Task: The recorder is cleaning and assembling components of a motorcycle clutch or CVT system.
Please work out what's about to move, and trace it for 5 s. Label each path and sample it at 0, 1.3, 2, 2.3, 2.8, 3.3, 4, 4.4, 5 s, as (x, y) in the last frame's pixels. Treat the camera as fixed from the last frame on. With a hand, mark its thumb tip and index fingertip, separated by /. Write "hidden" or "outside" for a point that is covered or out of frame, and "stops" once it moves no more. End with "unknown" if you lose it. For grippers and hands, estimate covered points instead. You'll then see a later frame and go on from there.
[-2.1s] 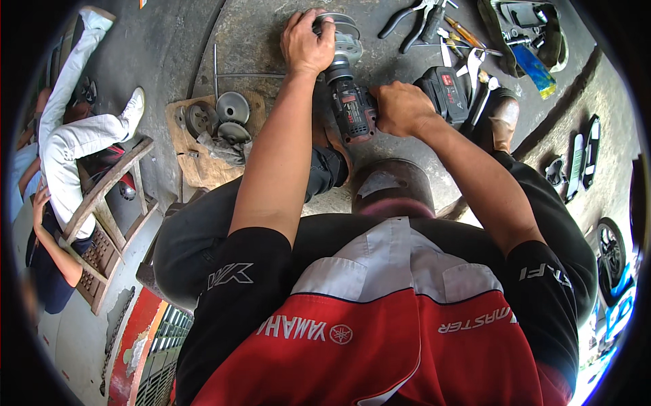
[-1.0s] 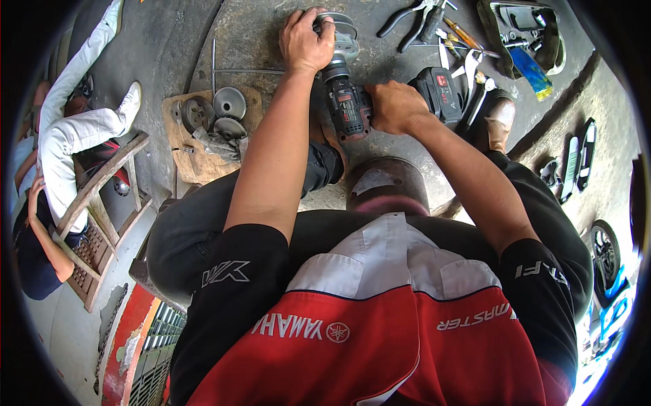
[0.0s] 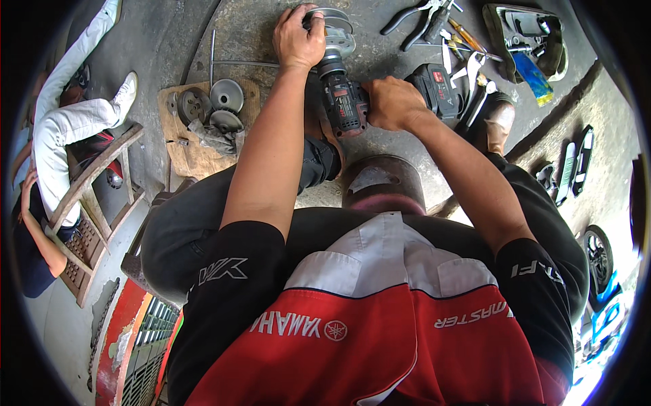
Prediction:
cordless impact wrench: (352, 101) (352, 104) (355, 102) (359, 100) stops

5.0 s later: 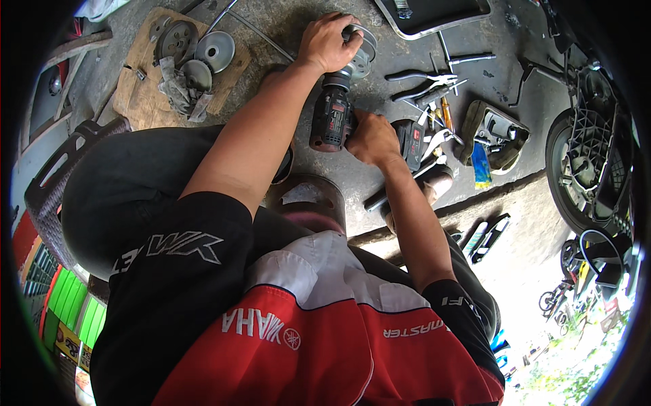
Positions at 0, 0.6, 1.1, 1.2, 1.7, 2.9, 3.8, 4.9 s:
cordless impact wrench: (340, 120) (339, 120) (338, 120) hidden hidden (339, 119) (341, 115) (460, 239)
steel CVT clutch pulley assembly: (355, 50) (355, 49) (355, 50) (355, 49) (355, 49) (355, 49) (355, 47) (334, 66)
left hand: (361, 34)/(356, 24) (360, 33)/(355, 24) (359, 34)/(353, 23) (355, 31)/(348, 18) (357, 31)/(350, 20) (355, 30)/(348, 20) (360, 30)/(350, 18) (342, 48)/(313, 34)

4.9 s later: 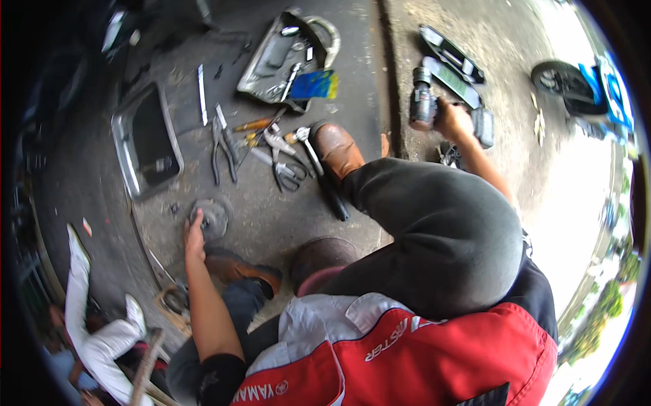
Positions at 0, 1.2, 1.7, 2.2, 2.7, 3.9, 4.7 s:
cordless impact wrench: (428, 108) (403, 99) (427, 85) stops
dirty grey rag: hidden hidden hidden hidden (180, 298) (262, 229) (208, 235)
left hand: (198, 210)/(194, 217) (147, 303)/(134, 289) (157, 355)/(148, 343) (204, 318)/(199, 317) (192, 293)/(185, 287) (219, 216)/(194, 204) (194, 234)/(186, 229)
right hand: (432, 119)/(438, 103) (412, 108)/(415, 105) (424, 91)/(431, 82) (404, 51)/(390, 34) (191, 262)/(176, 236) (275, 222)/(271, 204) (237, 236)/(229, 234)

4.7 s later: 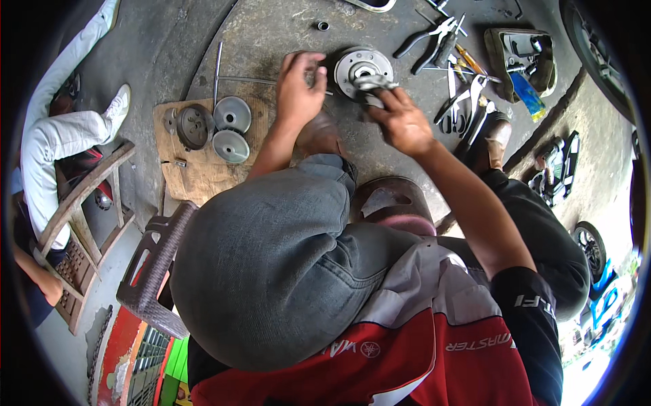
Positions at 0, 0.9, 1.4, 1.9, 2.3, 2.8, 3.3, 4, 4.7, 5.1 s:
steel CVT clutch pulley assembly: (363, 73) (367, 73) (343, 97) (339, 91) (337, 69) (308, 58) (363, 77) (378, 68) (378, 74) (378, 74)
dirty grey rag: (373, 91) (438, 123) (370, 91) (341, 63) (382, 103) (486, 67) (383, 130) (360, 88) (215, 143) (204, 173)
blue and yellow grease pouch: (528, 95) (528, 95) (528, 95) (528, 95) (528, 95) (528, 95) (528, 95) (528, 95) (528, 95) (555, 63)
left hand: (325, 70)/(323, 57) (383, 97)/(356, 50) (342, 81)/(356, 76) (312, 67)/(354, 63) (272, 61)/(314, 35) (287, 57)/(291, 28) (315, 54)/(346, 51) (339, 66)/(354, 63) (226, 148)/(199, 141) (221, 169)/(192, 175)
right hand: (382, 119)/(368, 108) (432, 124)/(435, 113) (374, 115)/(379, 82) (362, 121)/(357, 105) (389, 79)/(363, 72) (502, 60)/(463, 42) (387, 101)/(378, 97) (362, 98)/(366, 81) (515, 119)/(520, 105) (566, 88)/(564, 74)

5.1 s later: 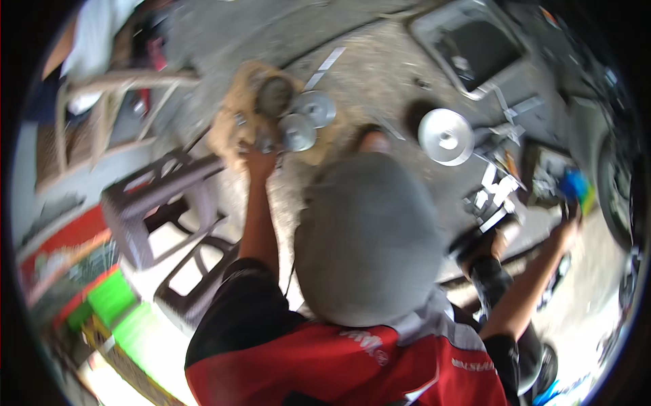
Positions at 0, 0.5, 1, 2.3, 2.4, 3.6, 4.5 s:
steel CVT clutch pulley assembly: (446, 137) (446, 137) (446, 137) (446, 137) (446, 137) (446, 137) (457, 147)
dirty grey rag: (260, 139) (271, 139) (271, 139) (271, 139) (271, 139) (269, 141) (302, 130)
blue and yellow grease pouch: (575, 187) (493, 131) (474, 140) (456, 159) (455, 159) (553, 178) (553, 178)
left hand: (272, 146)/(245, 134) (466, 124)/(461, 114) (469, 132)/(460, 123) (473, 137)/(471, 140) (473, 137)/(472, 141) (273, 155)/(264, 155) (449, 145)/(435, 132)
right hand: (575, 209)/(578, 198) (492, 143)/(495, 127) (477, 133)/(479, 125) (481, 153)/(483, 139) (482, 154)/(484, 139) (569, 223)/(579, 217) (455, 180)/(472, 161)

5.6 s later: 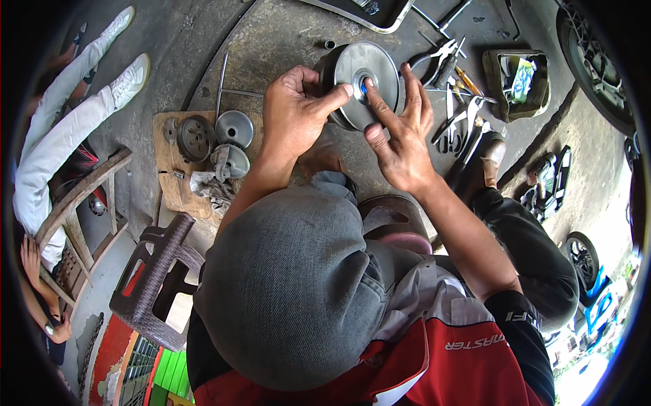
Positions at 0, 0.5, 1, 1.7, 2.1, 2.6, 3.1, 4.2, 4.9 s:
steel CVT clutch pulley assembly: (361, 85) (354, 79) (381, 117) (346, 81) (346, 82) (344, 77) (347, 87) (265, 34) (276, 39)
dirty grey rag: (214, 183) (214, 183) (214, 183) (214, 183) (214, 183) (214, 183) (214, 183) (214, 183) (198, 201)
left hand: (349, 85)/(331, 84) (327, 88)/(320, 85) (337, 96)/(329, 73) (335, 85)/(324, 90) (337, 86)/(323, 89) (332, 83)/(318, 87) (336, 85)/(321, 92) (252, 50)/(254, 52) (229, 181)/(212, 183)
right hand: (362, 131)/(368, 89) (386, 98)/(408, 83) (398, 105)/(394, 22) (344, 135)/(367, 72) (340, 130)/(358, 77) (336, 131)/(359, 73) (365, 145)/(368, 99) (415, 127)/(436, 96) (401, 116)/(413, 80)

